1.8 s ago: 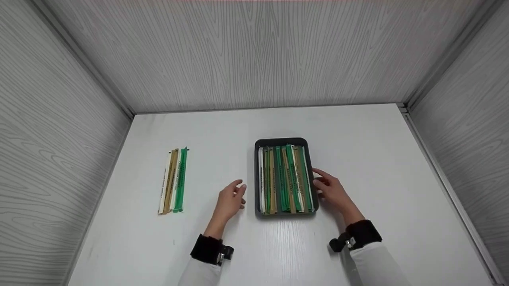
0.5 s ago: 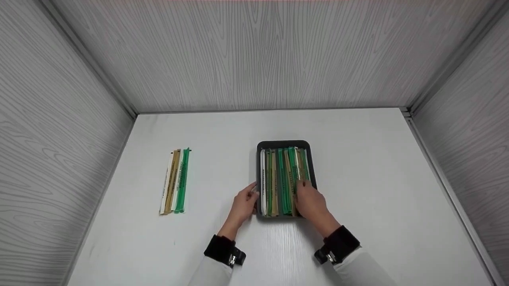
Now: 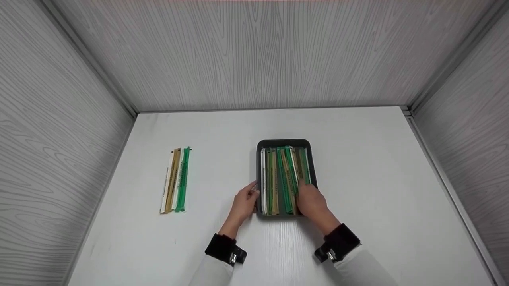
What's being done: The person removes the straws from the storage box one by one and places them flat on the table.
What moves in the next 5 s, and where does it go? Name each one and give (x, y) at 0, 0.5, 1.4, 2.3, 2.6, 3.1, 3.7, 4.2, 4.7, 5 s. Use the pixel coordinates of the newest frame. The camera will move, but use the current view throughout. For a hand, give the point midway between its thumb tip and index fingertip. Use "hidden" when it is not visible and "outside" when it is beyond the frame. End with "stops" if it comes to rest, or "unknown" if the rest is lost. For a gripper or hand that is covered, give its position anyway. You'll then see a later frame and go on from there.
brown paper-wrapped straw: (301, 180) (300, 179) (356, 176) (371, 178) stops
white paper-wrapped straw: (297, 173) (297, 173) (297, 173) (297, 173) (297, 173) (297, 173) (298, 177) (298, 177) (306, 174) (333, 164)
right hand: (297, 185) (296, 179) (355, 178) (371, 180) (372, 180) (341, 171) (295, 183) (296, 184) (303, 178) (331, 170)

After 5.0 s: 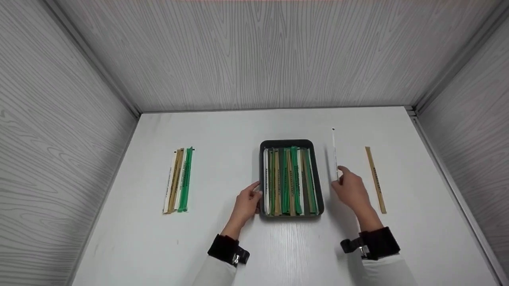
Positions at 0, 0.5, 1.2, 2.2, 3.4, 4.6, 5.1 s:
white paper-wrapped straw: (336, 164) (378, 174) (381, 180) stops
green wrapped straw: (296, 180) (296, 180) (296, 180) (296, 180) (297, 179) (300, 170) (330, 163)
right hand: (334, 171) (375, 178) (380, 184) (324, 174) (295, 186) (302, 178) (333, 176)

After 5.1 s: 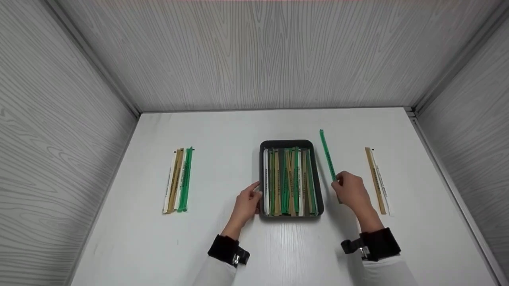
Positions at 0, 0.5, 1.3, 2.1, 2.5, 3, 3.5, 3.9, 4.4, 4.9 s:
green wrapped straw: (330, 164) (364, 167) (389, 179) (385, 179) stops
brown paper-wrapped straw: hidden hidden hidden hidden hidden (292, 180) (292, 180) (293, 179) (308, 171) (304, 172)
green wrapped straw: (296, 180) (296, 180) (296, 180) (296, 180) (296, 180) (296, 180) (296, 180) (296, 178) (304, 171) (293, 181)
right hand: (332, 177) (362, 179) (391, 188) (389, 189) (381, 180) (329, 172) (290, 187) (290, 187) (307, 179) (305, 180)

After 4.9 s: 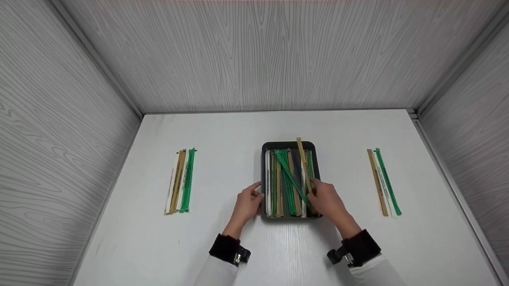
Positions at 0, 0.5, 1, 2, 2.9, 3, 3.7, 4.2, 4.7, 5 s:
brown paper-wrapped straw: (305, 173) (315, 166) (358, 164) (392, 181) stops
right hand: (307, 182) (316, 176) (360, 173) (396, 188) (390, 177) (382, 172) (305, 187) (294, 190) (296, 191) (299, 187)

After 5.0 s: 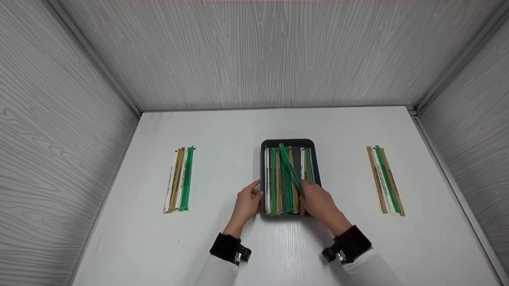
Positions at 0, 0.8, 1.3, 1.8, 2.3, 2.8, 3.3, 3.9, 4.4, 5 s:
green wrapped straw: (295, 177) (356, 163) (395, 174) (397, 181) stops
brown paper-wrapped straw: (294, 187) (294, 187) (294, 187) (294, 187) (294, 187) (294, 187) (293, 179) (293, 178) (303, 178) (323, 164)
right hand: (298, 185) (357, 175) (394, 184) (401, 189) (349, 170) (292, 186) (291, 188) (293, 186) (297, 184) (322, 173)

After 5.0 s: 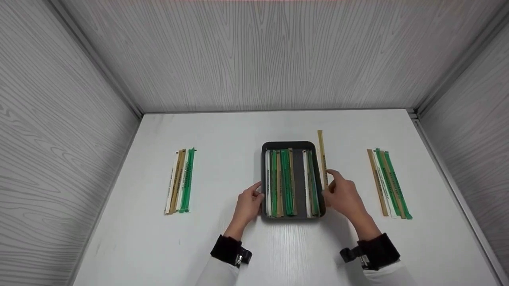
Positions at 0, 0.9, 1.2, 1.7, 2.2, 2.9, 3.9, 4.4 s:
brown paper-wrapped straw: (324, 166) (370, 181) stops
white paper-wrapped straw: (306, 184) (306, 184) (306, 184) (306, 184) (306, 184) (305, 182) (304, 182) (311, 173)
right hand: (323, 176) (370, 187) (372, 189) (370, 186) (331, 180) (302, 195) (300, 193) (309, 179)

